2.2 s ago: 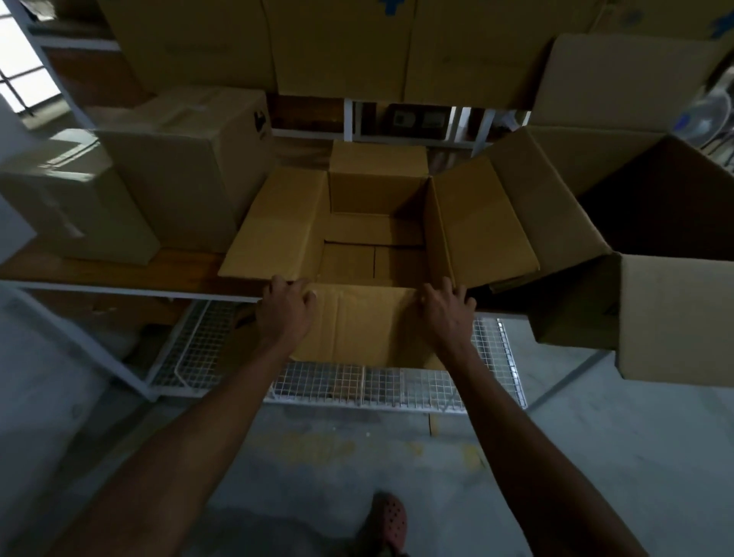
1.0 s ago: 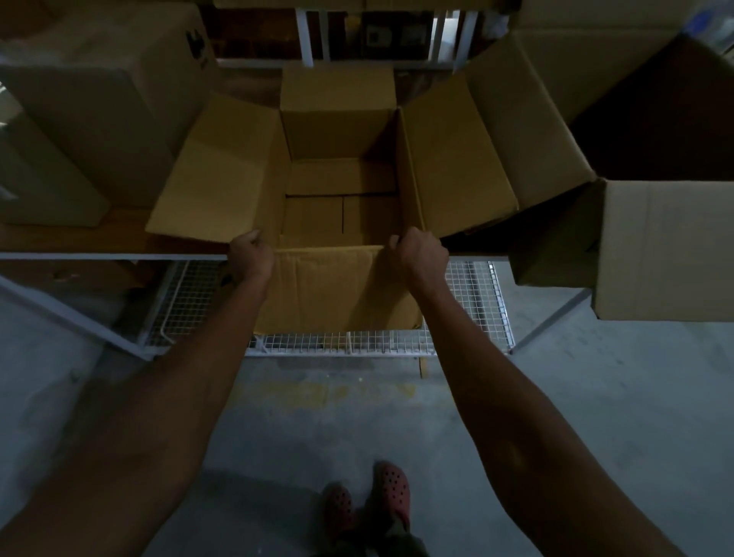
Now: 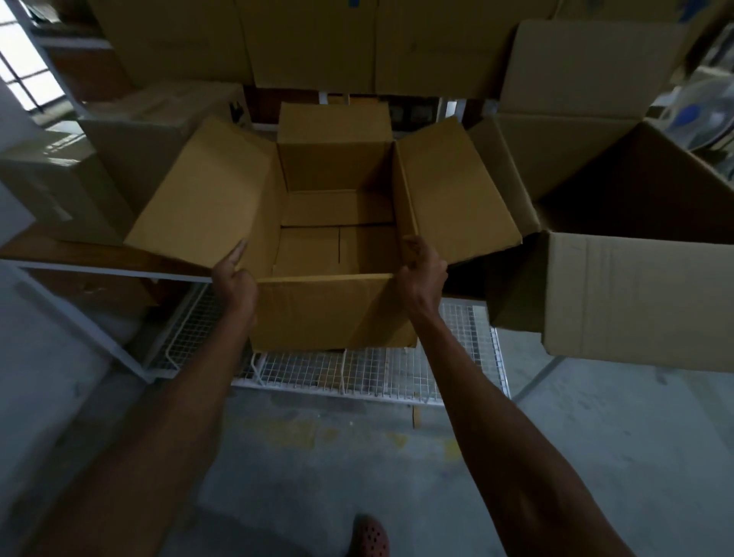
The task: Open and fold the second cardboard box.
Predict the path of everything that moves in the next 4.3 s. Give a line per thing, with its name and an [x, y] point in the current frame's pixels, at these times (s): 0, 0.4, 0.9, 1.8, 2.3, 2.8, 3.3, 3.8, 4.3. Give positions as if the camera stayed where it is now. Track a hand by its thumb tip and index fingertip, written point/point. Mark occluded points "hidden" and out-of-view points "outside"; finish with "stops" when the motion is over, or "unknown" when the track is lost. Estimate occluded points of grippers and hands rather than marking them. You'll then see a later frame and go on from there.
wide open yellow-brown cardboard box: [338, 225] [360, 179] [602, 63] outside outside [676, 173] [638, 211] [629, 208] [629, 208]
left hand: [243, 280]/[247, 244] [234, 238]/[236, 188] [432, 122]/[440, 44] [692, 167]/[694, 112] [658, 149]/[655, 98] [595, 181]/[589, 144] [568, 212]/[559, 179] [563, 211]/[547, 201] [557, 219]/[543, 198]
right hand: [413, 275]/[407, 240] [478, 240]/[473, 196] outside outside outside outside outside outside outside

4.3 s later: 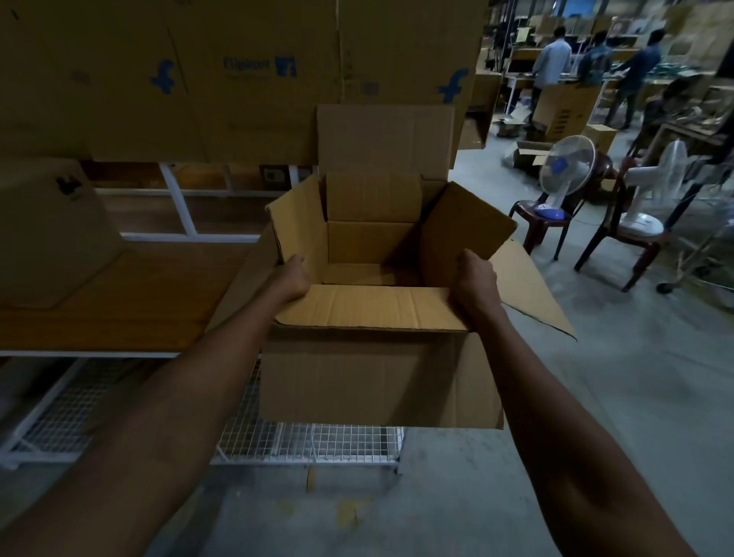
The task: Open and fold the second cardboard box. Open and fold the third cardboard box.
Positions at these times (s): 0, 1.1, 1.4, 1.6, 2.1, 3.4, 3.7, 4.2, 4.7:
wide open yellow-brown cardboard box: [376, 262] [375, 255] [380, 250] [381, 250] [379, 250] [406, 233] stops
left hand: [304, 276]/[301, 256] [333, 275]/[317, 257] [324, 272]/[310, 252] [317, 282]/[310, 269] [354, 270]/[345, 253] [292, 261]/[286, 225] [192, 258]/[188, 220] outside outside
right hand: [457, 267]/[454, 265] [370, 313]/[377, 291] [379, 299]/[389, 290] [371, 297]/[388, 293] [387, 258]/[394, 272] [321, 256]/[327, 225] [213, 259]/[222, 224] [18, 278]/[17, 246] outside

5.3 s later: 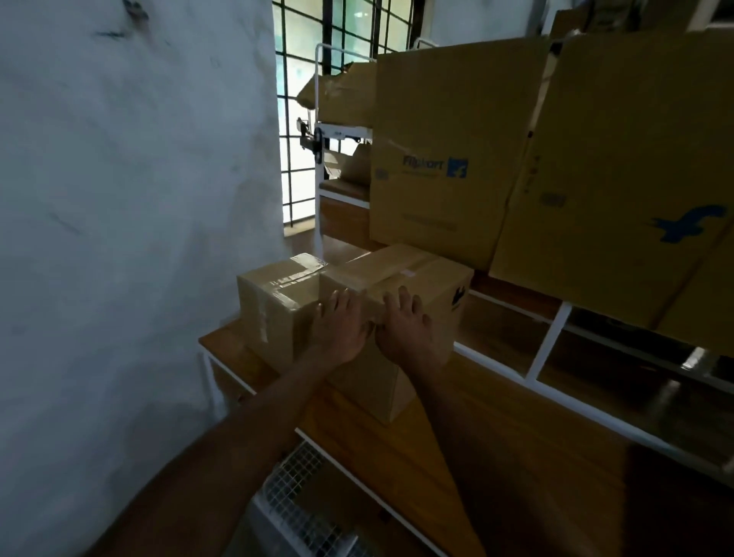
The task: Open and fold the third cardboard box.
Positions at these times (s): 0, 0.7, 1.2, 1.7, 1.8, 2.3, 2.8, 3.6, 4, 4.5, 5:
tall cardboard box with white label: [396, 316] [400, 322] [418, 328] [438, 342] [443, 343] [455, 360] [457, 367] [463, 369] [452, 364] [474, 373] [503, 392]
left hand: [370, 321]/[360, 291] [390, 305]/[391, 298] [398, 294]/[387, 275] [458, 320]/[440, 283] [470, 333]/[454, 290] [519, 381]/[507, 350] [537, 424]/[536, 408] [404, 332]/[389, 335] [401, 325]/[399, 314] [471, 315]/[482, 293] [648, 409]/[675, 405]
right hand: [375, 322]/[387, 293] [389, 315]/[400, 300] [416, 340]/[434, 311] [441, 347]/[463, 313] [448, 343]/[473, 308] [490, 384]/[534, 350] [518, 413]/[533, 394] [442, 372]/[462, 355] [447, 373]/[469, 356] [475, 361]/[504, 335] [603, 410]/[621, 393]

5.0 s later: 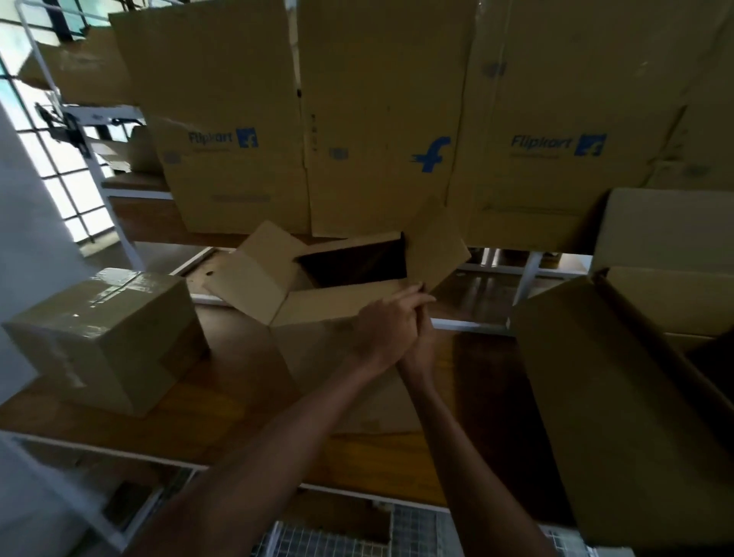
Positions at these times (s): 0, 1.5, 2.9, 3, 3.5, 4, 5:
tall cardboard box with white label: [350, 333] [377, 338] [370, 335] [369, 338] [360, 337] [370, 358] [368, 369]
left hand: [414, 302]/[430, 292] [345, 324]/[345, 316] [352, 280]/[350, 248] [354, 285]/[353, 252] [363, 303]/[365, 282] [331, 332]/[336, 326] [317, 348]/[299, 356]
right hand: [394, 315]/[405, 297] [389, 317]/[395, 302] [372, 331]/[377, 357] [372, 329]/[378, 357] [371, 340]/[380, 353] [409, 354]/[429, 355] [420, 353]/[419, 370]

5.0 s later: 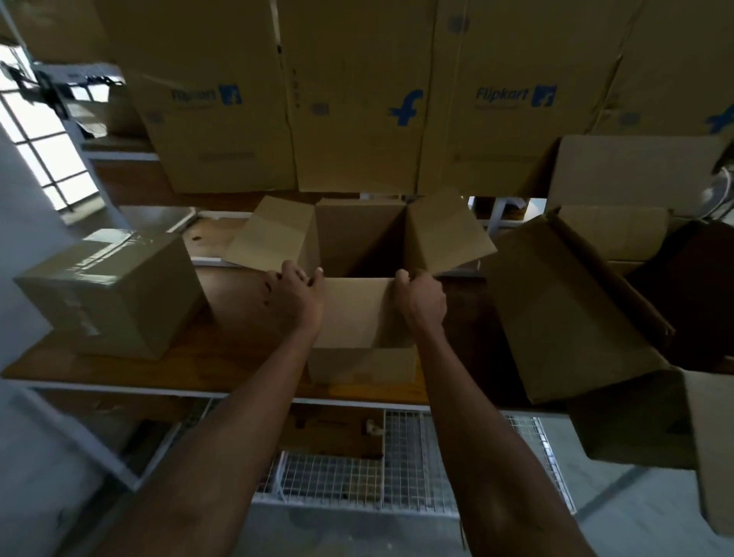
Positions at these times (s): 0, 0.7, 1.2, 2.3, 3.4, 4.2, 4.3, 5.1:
tall cardboard box with white label: [362, 285] [364, 290] [393, 272] outside outside outside outside outside
left hand: [319, 270]/[304, 278] [310, 271]/[297, 259] [326, 259]/[313, 227] outside outside/[727, 229] [727, 286]/[666, 265] [726, 287]/[653, 274] outside
right hand: [403, 269]/[403, 284] [419, 285]/[427, 264] [466, 276]/[473, 241] outside outside outside outside outside

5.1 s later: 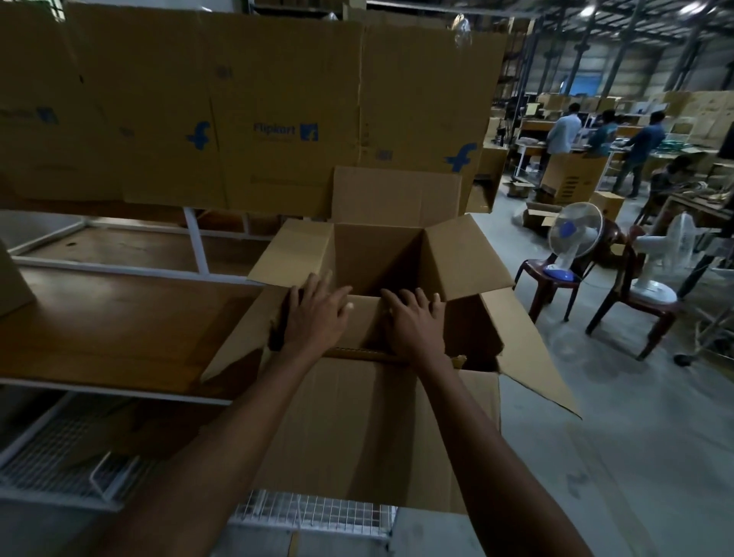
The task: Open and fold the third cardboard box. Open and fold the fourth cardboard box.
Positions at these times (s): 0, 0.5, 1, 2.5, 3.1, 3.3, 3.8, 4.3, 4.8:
left hand: [350, 304]/[348, 284] [346, 316]/[342, 287] [264, 367]/[266, 326] outside outside outside outside outside outside
right hand: [383, 313]/[385, 288] [381, 314]/[388, 294] [300, 359]/[322, 321] outside outside outside outside outside outside

